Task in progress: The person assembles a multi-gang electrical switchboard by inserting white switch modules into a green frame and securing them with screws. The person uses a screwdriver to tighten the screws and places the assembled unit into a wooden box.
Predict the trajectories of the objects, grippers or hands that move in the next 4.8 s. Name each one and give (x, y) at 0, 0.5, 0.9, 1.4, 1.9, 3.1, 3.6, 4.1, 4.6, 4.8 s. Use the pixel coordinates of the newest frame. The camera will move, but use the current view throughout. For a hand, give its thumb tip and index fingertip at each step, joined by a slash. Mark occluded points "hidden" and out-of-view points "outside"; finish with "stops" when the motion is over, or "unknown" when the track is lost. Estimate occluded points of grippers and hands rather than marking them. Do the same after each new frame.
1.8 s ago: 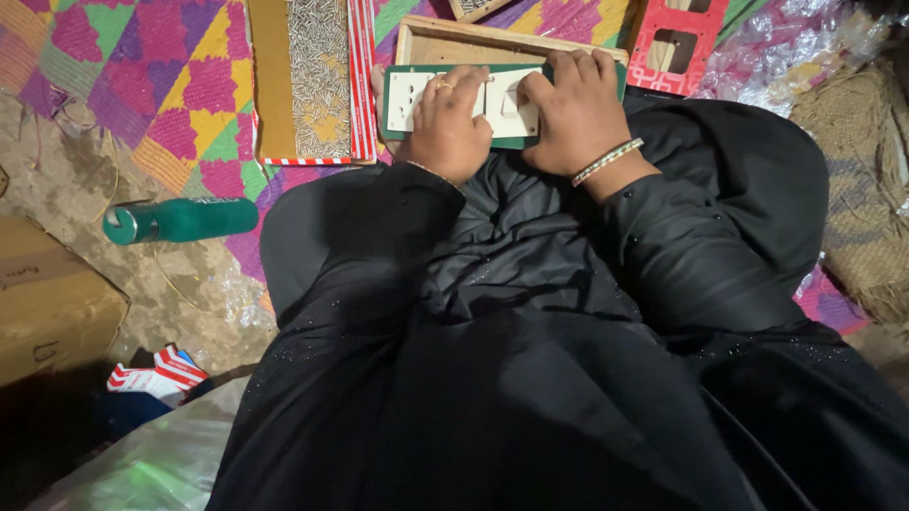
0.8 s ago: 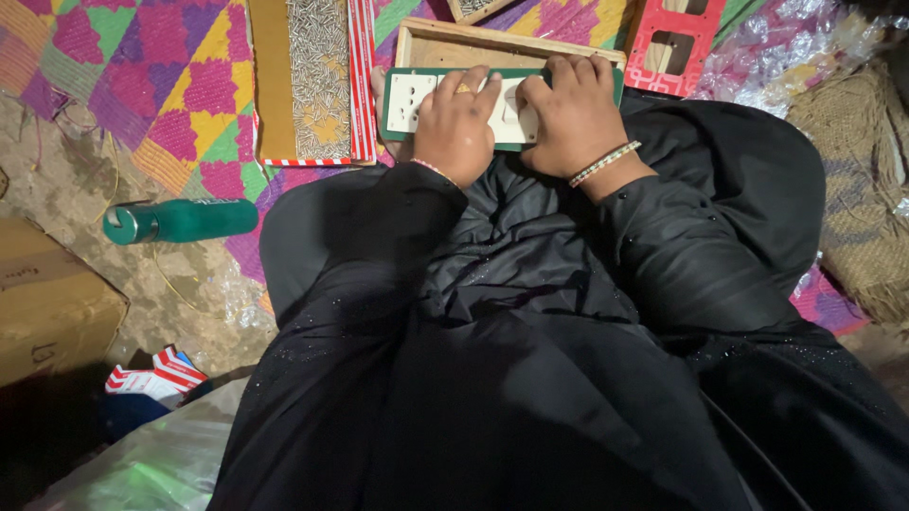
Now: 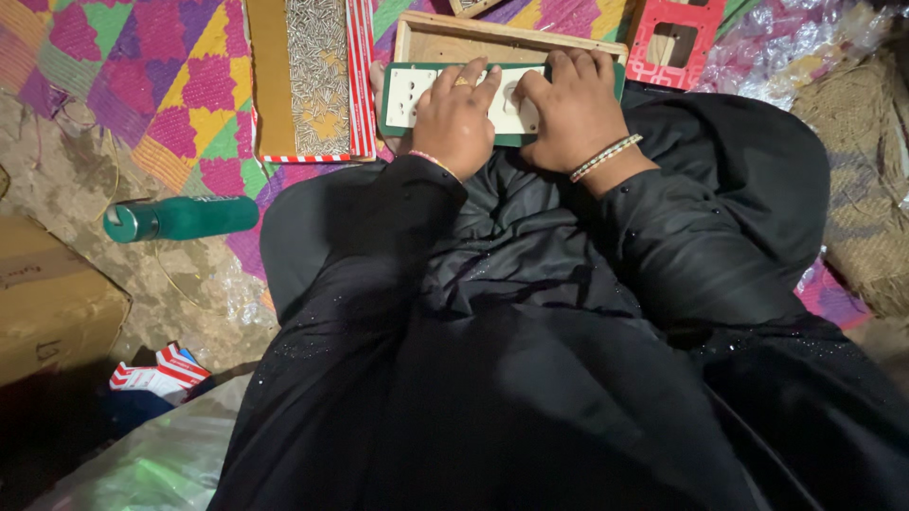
left hand: (481, 120)/(496, 71) (328, 70)/(318, 58) (327, 103)/(320, 100) (355, 69)/(350, 74) (471, 126)/(477, 120) (488, 136)/(484, 136) (485, 163)/(490, 134) (351, 85)/(340, 91) (335, 108)/(339, 90) (337, 113)/(337, 105)
right hand: (530, 149)/(525, 95) (525, 149)/(521, 74) stops

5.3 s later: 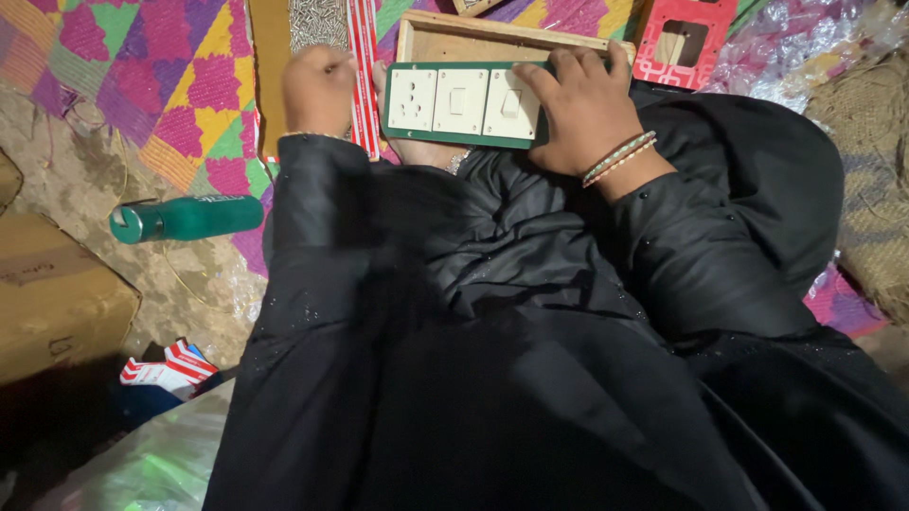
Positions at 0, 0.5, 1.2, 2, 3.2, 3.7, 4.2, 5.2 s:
green switchboard with white switches: (507, 105) (510, 104) (506, 101) (505, 105) (502, 102) (496, 104) (497, 102) (459, 57)
left hand: (352, 64)/(346, 68) (476, 100)/(466, 88) (517, 130)/(515, 124) (416, 71)/(410, 57) (383, 62)/(384, 50) (511, 75)/(512, 65) (519, 80)/(518, 70) (492, 128)/(500, 122)
right hand: (535, 151)/(523, 67) (536, 152)/(522, 68) (530, 142)/(517, 68) (530, 153)/(519, 76) (525, 150)/(511, 38) (527, 145)/(510, 32) (523, 146)/(511, 30) (494, 129)/(528, 23)

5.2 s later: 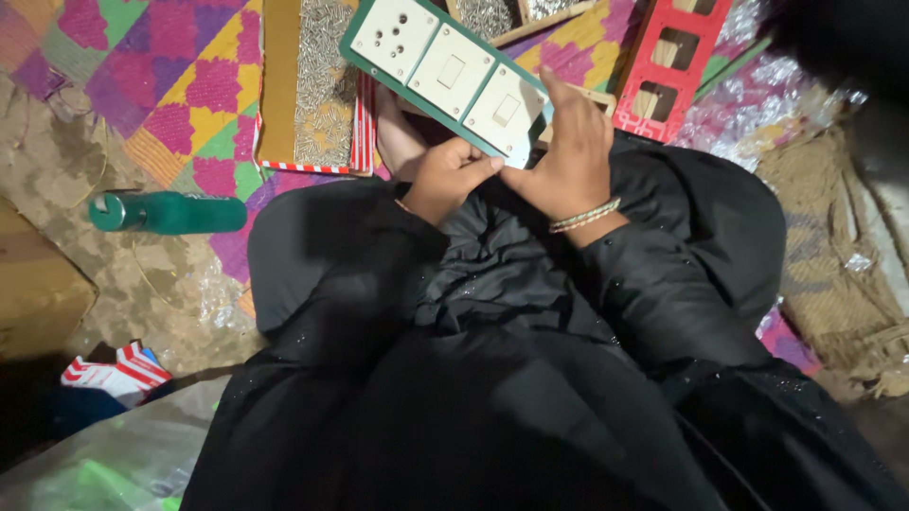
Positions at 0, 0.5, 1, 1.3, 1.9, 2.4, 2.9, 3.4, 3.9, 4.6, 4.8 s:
green switchboard with white switches: (476, 92) (470, 89) (493, 97) (499, 102) (567, 83) (600, 67) (599, 63) (597, 64) (590, 80) (586, 79) (582, 80)
two-compartment wooden tray of fasteners: (517, 13) (517, 13) (517, 13) (517, 13) (517, 13) outside outside (479, 55) (503, 104) (509, 108) (519, 114)
left hand: (496, 160)/(503, 156) (493, 155)/(502, 140) (496, 152)/(497, 153) (505, 149)/(502, 157) (459, 129)/(457, 133) (491, 57)/(481, 43) (474, 26)/(474, 19) (444, 138)/(434, 130) (479, 161)/(460, 150) (538, 135)/(540, 130) (544, 139)/(533, 132)
right hand: (503, 160)/(547, 71) (489, 167)/(537, 79) (487, 181)/(493, 105) (498, 168)/(500, 104) (553, 115)/(574, 53) (581, 89)/(610, 25) (580, 93)/(611, 29) (577, 92)/(608, 27) (578, 95)/(600, 35) (576, 105)/(595, 47) (571, 105)/(590, 49)

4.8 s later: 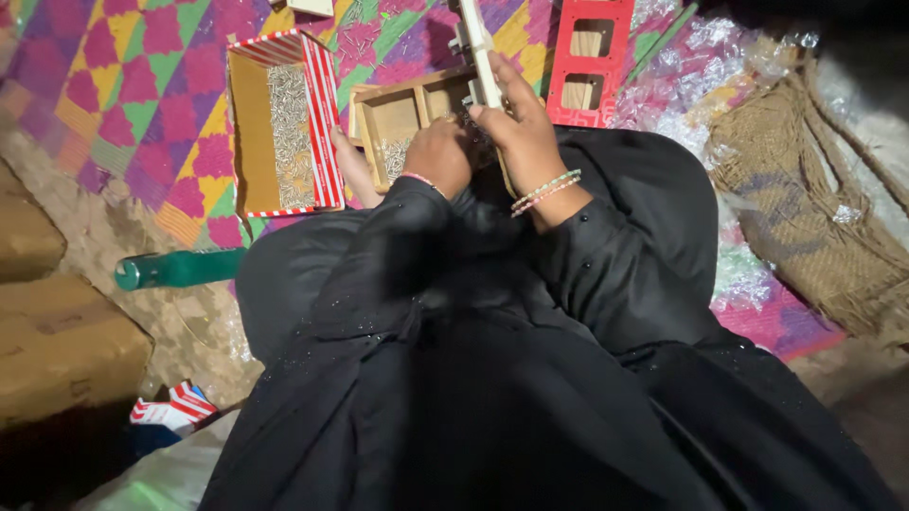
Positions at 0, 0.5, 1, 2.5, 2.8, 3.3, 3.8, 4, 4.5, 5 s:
green switchboard with white switches: (486, 85) (492, 38) (550, 112) (451, 291) (457, 290) (459, 300) (403, 335) (399, 344) (408, 339) (409, 337)
two-compartment wooden tray of fasteners: (422, 129) (436, 109) (426, 120) (299, 351) (305, 340) stops
left hand: (480, 144)/(472, 139) (450, 160)/(442, 149) (434, 165)/(438, 158) (344, 405)/(325, 394) (352, 370)/(347, 360) (354, 344)/(352, 341) (349, 368)/(344, 364) (384, 353)/(383, 347) (398, 337)/(392, 335) (403, 331)/(398, 329)
right hand: (478, 110)/(490, 54) (481, 109)/(495, 47) (552, 188)/(560, 112) (481, 312)/(453, 261) (483, 313)/(459, 259) (491, 336)/(463, 260) (448, 379)/(414, 302) (444, 384)/(408, 315) (451, 375)/(414, 309) (453, 374)/(419, 307)

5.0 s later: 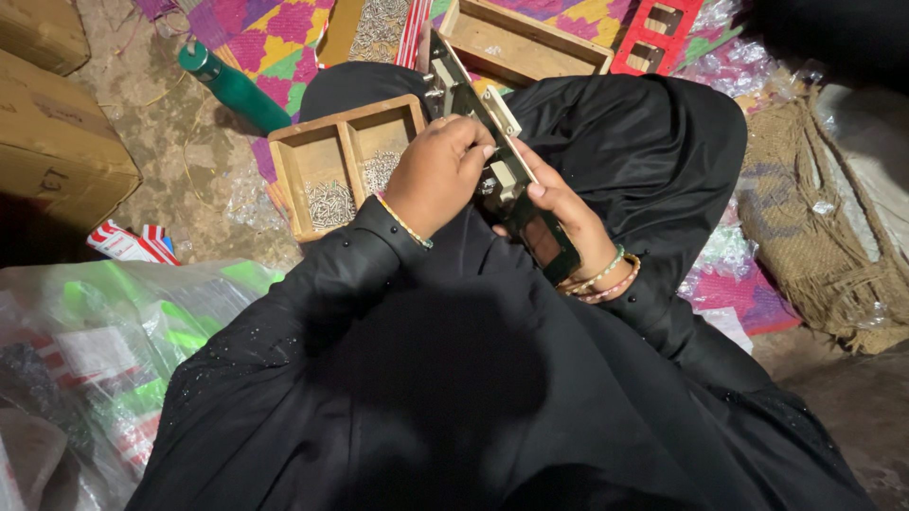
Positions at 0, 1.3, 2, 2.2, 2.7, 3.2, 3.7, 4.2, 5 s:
green switchboard with white switches: (494, 153) (498, 151) (498, 153) (496, 155) (497, 154) (498, 149) (489, 141) (481, 146) (466, 134)
left hand: (487, 149)/(482, 147) (470, 162)/(492, 148) (466, 167)/(492, 155) (469, 165)/(493, 155) (470, 166)/(494, 157) (461, 160)/(477, 147) (405, 183)/(409, 177) (403, 187)/(408, 183) (449, 165)/(451, 166)
right hand: (533, 187)/(504, 139) (534, 190)/(506, 139) (533, 193)/(506, 143) (532, 194)/(504, 144) (531, 194)/(504, 144) (532, 192)/(507, 141) (525, 186)/(502, 130) (525, 176)/(494, 120) (521, 155)/(488, 110)

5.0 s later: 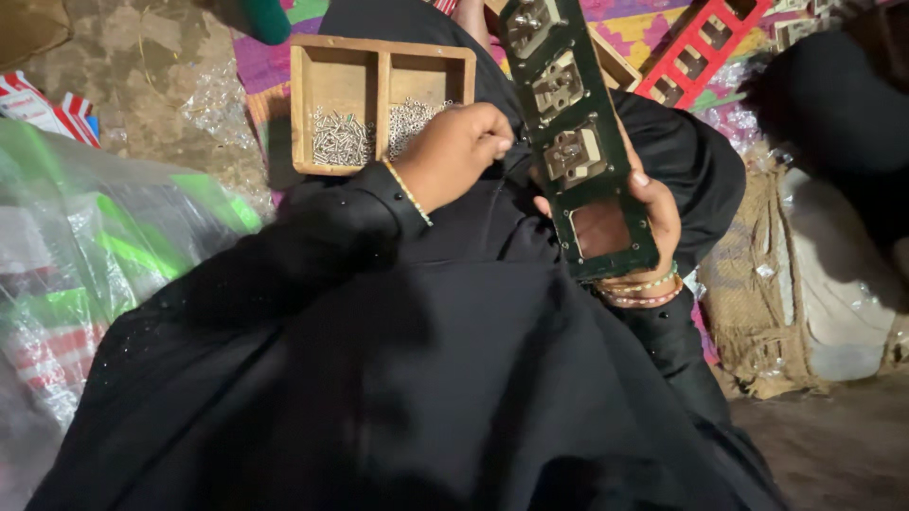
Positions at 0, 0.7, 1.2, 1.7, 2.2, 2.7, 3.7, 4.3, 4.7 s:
left hand: (507, 141)/(504, 141) (535, 140)/(534, 140) (540, 137)/(539, 133) (536, 142)/(533, 136) (536, 145)/(545, 134) (537, 141)/(534, 126) (533, 138)/(533, 121) (536, 141)/(541, 126) (534, 145)/(537, 130)

